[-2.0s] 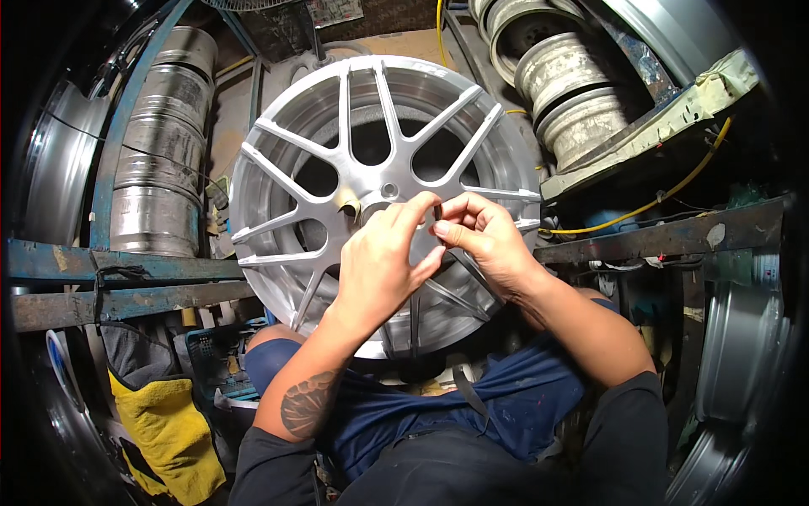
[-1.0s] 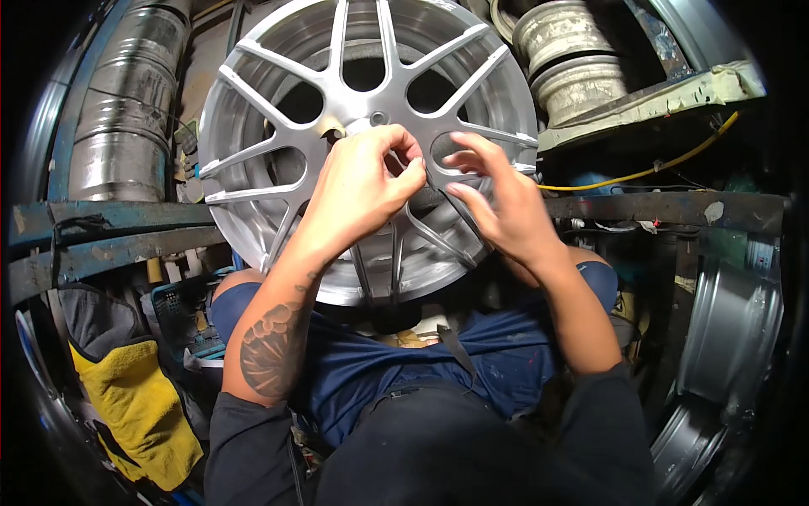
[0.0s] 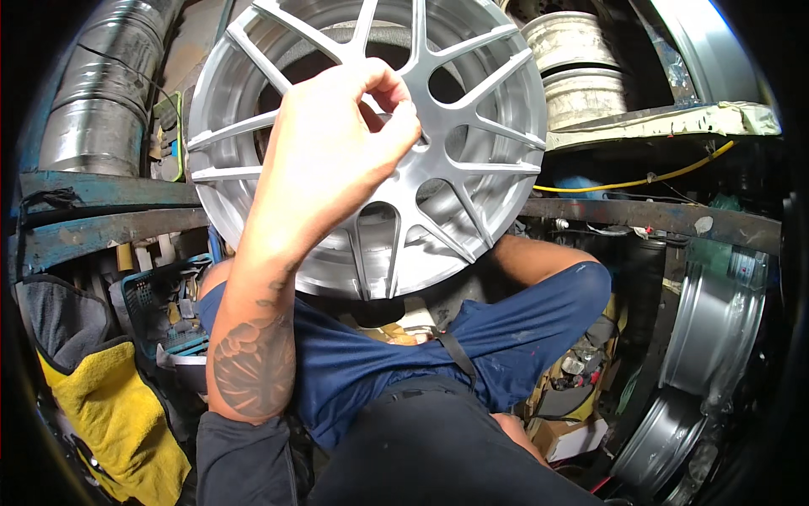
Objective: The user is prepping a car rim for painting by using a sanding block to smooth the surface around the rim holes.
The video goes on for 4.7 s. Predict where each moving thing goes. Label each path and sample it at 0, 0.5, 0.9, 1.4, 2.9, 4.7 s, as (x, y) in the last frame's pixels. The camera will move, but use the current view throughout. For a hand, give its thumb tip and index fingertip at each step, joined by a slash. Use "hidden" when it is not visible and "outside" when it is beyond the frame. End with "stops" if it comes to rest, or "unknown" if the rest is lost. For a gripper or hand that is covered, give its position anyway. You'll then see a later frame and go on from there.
small piece of dark sandpaper with yellow backing: hidden hidden hidden hidden (449, 143) (433, 255)
left hand: (409, 105)/(397, 102) (401, 98)/(391, 93) (392, 94)/(381, 88) (389, 96)/(377, 89) (449, 137)/(440, 138) (293, 27)/outside
right hand: (484, 423)/(494, 423) (404, 385)/(416, 373) (351, 426)/(347, 420) (345, 423)/(345, 418) (457, 156)/(459, 138) (449, 270)/(435, 260)

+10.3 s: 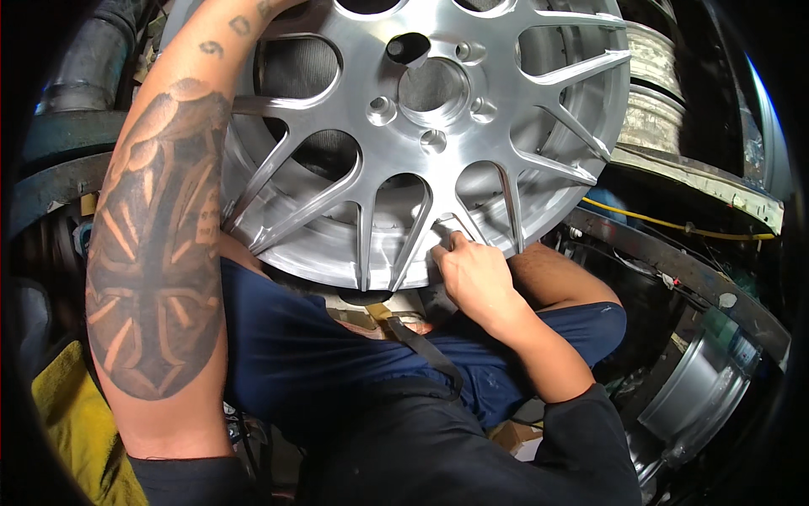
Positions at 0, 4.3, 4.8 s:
right hand: (451, 263)/(447, 254) (461, 267)/(466, 265) (454, 265)/(454, 259)

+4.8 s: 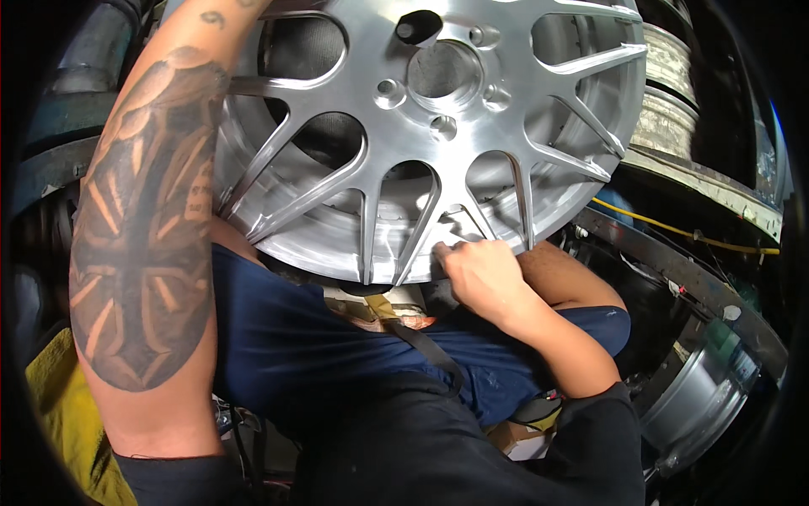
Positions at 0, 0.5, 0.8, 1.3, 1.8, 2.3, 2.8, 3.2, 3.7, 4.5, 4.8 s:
small piece of dark sandpaper with yellow backing: (444, 248) (453, 244) hidden hidden hidden hidden hidden outside outside (612, 23) (570, 27)
right hand: (456, 259)/(456, 253) (452, 261)/(456, 255) (446, 262)/(449, 254) (490, 265)/(480, 251) (426, 308)/(425, 302) (444, 324)/(451, 314) (525, 152)/(513, 106) outside (552, 39)/outside (664, 113)/(675, 49) outside

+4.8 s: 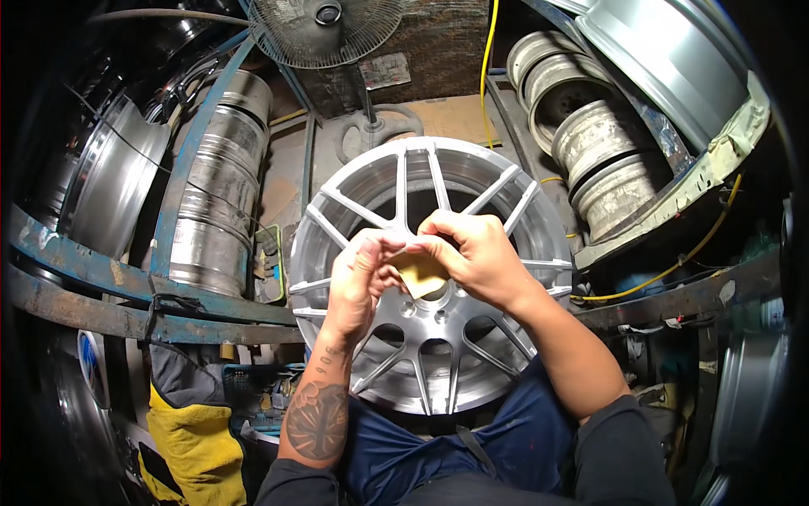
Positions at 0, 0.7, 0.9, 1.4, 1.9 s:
small piece of dark sandpaper with yellow backing: (420, 271) (409, 265) (404, 264) (414, 263) (413, 262)
left hand: (383, 238)/(404, 237) (391, 241)/(392, 239) (387, 240)/(390, 240) (398, 247)/(396, 239) (402, 248)/(393, 232)
right hand: (417, 240)/(419, 240) (409, 234)/(405, 235) (408, 235)/(403, 236) (415, 239)/(409, 237) (410, 238)/(401, 236)

